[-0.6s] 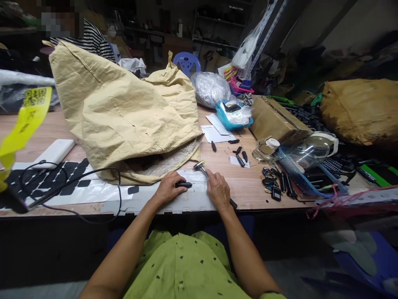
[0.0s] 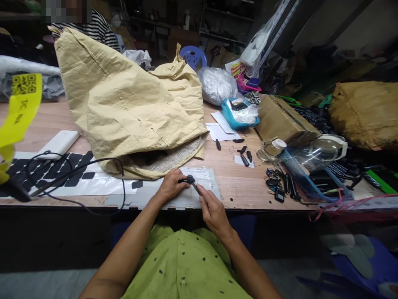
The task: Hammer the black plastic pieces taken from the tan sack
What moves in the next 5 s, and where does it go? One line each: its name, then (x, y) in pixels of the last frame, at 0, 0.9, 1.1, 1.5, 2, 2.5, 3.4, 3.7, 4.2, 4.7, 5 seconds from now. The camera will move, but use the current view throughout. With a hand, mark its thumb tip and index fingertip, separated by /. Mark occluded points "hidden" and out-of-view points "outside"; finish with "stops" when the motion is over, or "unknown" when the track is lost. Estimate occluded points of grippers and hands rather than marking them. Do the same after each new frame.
small metal hammer with black handle: (197, 189) (213, 170) (212, 171) (212, 172) (212, 171) (212, 172) (198, 188) (193, 189) (207, 183) (215, 171) (215, 172)
black plastic piece: (184, 180) (187, 182) (187, 179) (181, 221) hidden hidden hidden hidden hidden hidden hidden
black plastic piece: hidden hidden hidden hidden hidden hidden (184, 181) (188, 182) (188, 181) (196, 230) (180, 221)
left hand: (187, 184)/(189, 184) (188, 183)/(187, 182) (189, 183)/(188, 183) (183, 226)/(184, 222) (187, 222)/(190, 225) (155, 162)/(154, 161) (185, 184)/(185, 182) (185, 184)/(185, 184) (186, 184)/(186, 181) (191, 231)/(193, 226) (181, 223)/(185, 216)
right hand: (200, 198)/(193, 184) (216, 176)/(212, 169) (216, 177)/(211, 170) (215, 178)/(211, 169) (215, 178)/(211, 170) (214, 178)/(211, 169) (203, 193)/(195, 183) (200, 195)/(191, 186) (211, 188)/(204, 179) (218, 176)/(214, 170) (219, 176)/(215, 170)

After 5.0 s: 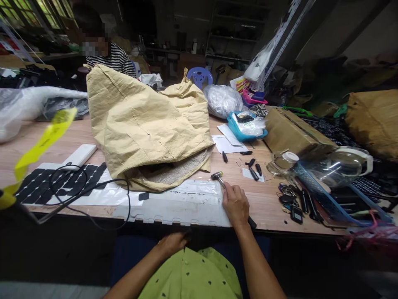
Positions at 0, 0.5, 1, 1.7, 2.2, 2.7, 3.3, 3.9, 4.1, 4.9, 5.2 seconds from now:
small metal hammer with black handle: (223, 184) (222, 185) (222, 184) (223, 185) (208, 198) (204, 202) (222, 185) stops
black plastic piece: hidden hidden hidden hidden hidden hidden hidden hidden hidden (185, 182) (190, 193)
right hand: (226, 190)/(223, 182) (225, 190)/(222, 182) (225, 190)/(221, 182) (226, 190)/(222, 182) (213, 203)/(206, 192) (209, 210)/(201, 198) (227, 189)/(221, 182) stops

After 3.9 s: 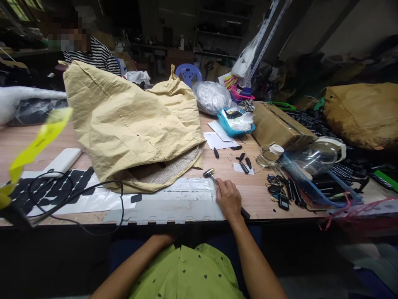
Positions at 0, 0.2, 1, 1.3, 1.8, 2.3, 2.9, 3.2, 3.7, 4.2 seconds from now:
small metal hammer with black handle: (216, 181) (215, 181) (215, 180) (215, 180) (194, 197) (202, 195) (213, 180) stops
black plastic piece: hidden hidden (179, 181) (184, 191) (182, 191) (185, 192) (195, 238) (179, 235) hidden hidden
left hand: (182, 235)/(187, 226) (187, 253)/(192, 249) (176, 184)/(178, 178) (182, 193)/(183, 191) (183, 193)/(185, 192) (183, 193)/(184, 192) (187, 237)/(190, 234) (181, 243)/(185, 234) (170, 181)/(168, 187) (156, 168)/(156, 165)
right hand: (220, 186)/(215, 179) (220, 186)/(215, 179) (219, 185)/(215, 179) (219, 185)/(214, 178) (200, 202)/(191, 194) (208, 199)/(200, 192) (217, 183)/(213, 177) stops

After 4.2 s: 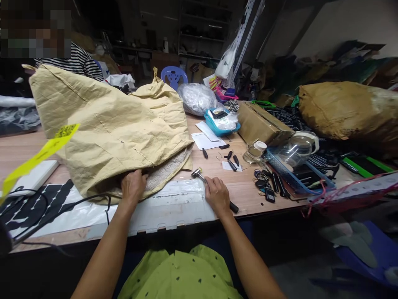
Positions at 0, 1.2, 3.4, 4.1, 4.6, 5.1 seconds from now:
small metal hammer with black handle: (204, 180) (184, 203) (205, 183) stops
left hand: (146, 174)/(145, 170) (173, 197)/(176, 197) unknown
right hand: (208, 184)/(203, 178) (190, 206)/(182, 200) (209, 186)/(204, 181) stops

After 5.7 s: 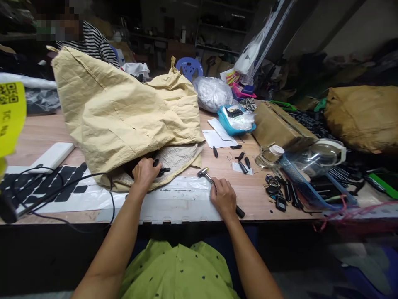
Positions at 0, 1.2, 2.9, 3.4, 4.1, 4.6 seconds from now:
small metal hammer with black handle: (211, 181) (193, 201) (211, 178) (210, 177) (212, 177) (193, 198)
black plastic piece: (155, 163) (178, 192) hidden hidden hidden hidden
left hand: (159, 163)/(155, 165) (182, 195)/(182, 191) (183, 249)/(190, 248) (157, 168)/(160, 168) (181, 192)/(184, 189) (182, 193)/(183, 191)
right hand: (215, 185)/(211, 179) (199, 208)/(189, 196) (215, 182)/(210, 175) (214, 181)/(210, 175) (215, 181)/(210, 174) (197, 203)/(189, 195)

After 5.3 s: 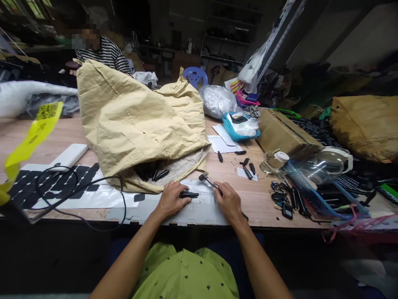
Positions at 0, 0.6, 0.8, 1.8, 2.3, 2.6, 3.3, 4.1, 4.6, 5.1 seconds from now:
small metal hammer with black handle: (213, 185) (215, 180) (214, 179) (214, 180) (206, 199) (201, 202) (213, 183) stops
black plastic piece: (189, 195) (194, 249) hidden hidden hidden hidden hidden hidden hidden hidden
black plastic piece: hidden hidden hidden (191, 195) (189, 195) (188, 194) (189, 196) (188, 244) hidden hidden
left hand: (187, 197)/(188, 193) (188, 250)/(193, 243) (182, 240)/(189, 233) (188, 195)/(189, 193) (189, 196)/(191, 193) (189, 196)/(191, 194) (190, 197)/(189, 194) (198, 250)/(195, 243) (181, 247)/(188, 232) (162, 172)/(159, 171)
right hand: (215, 188)/(210, 183) (218, 183)/(214, 178) (217, 183)/(213, 178) (216, 182)/(213, 177) (209, 203)/(202, 192) (204, 208)/(196, 195) (216, 187)/(211, 179) (215, 184)/(212, 179) stops

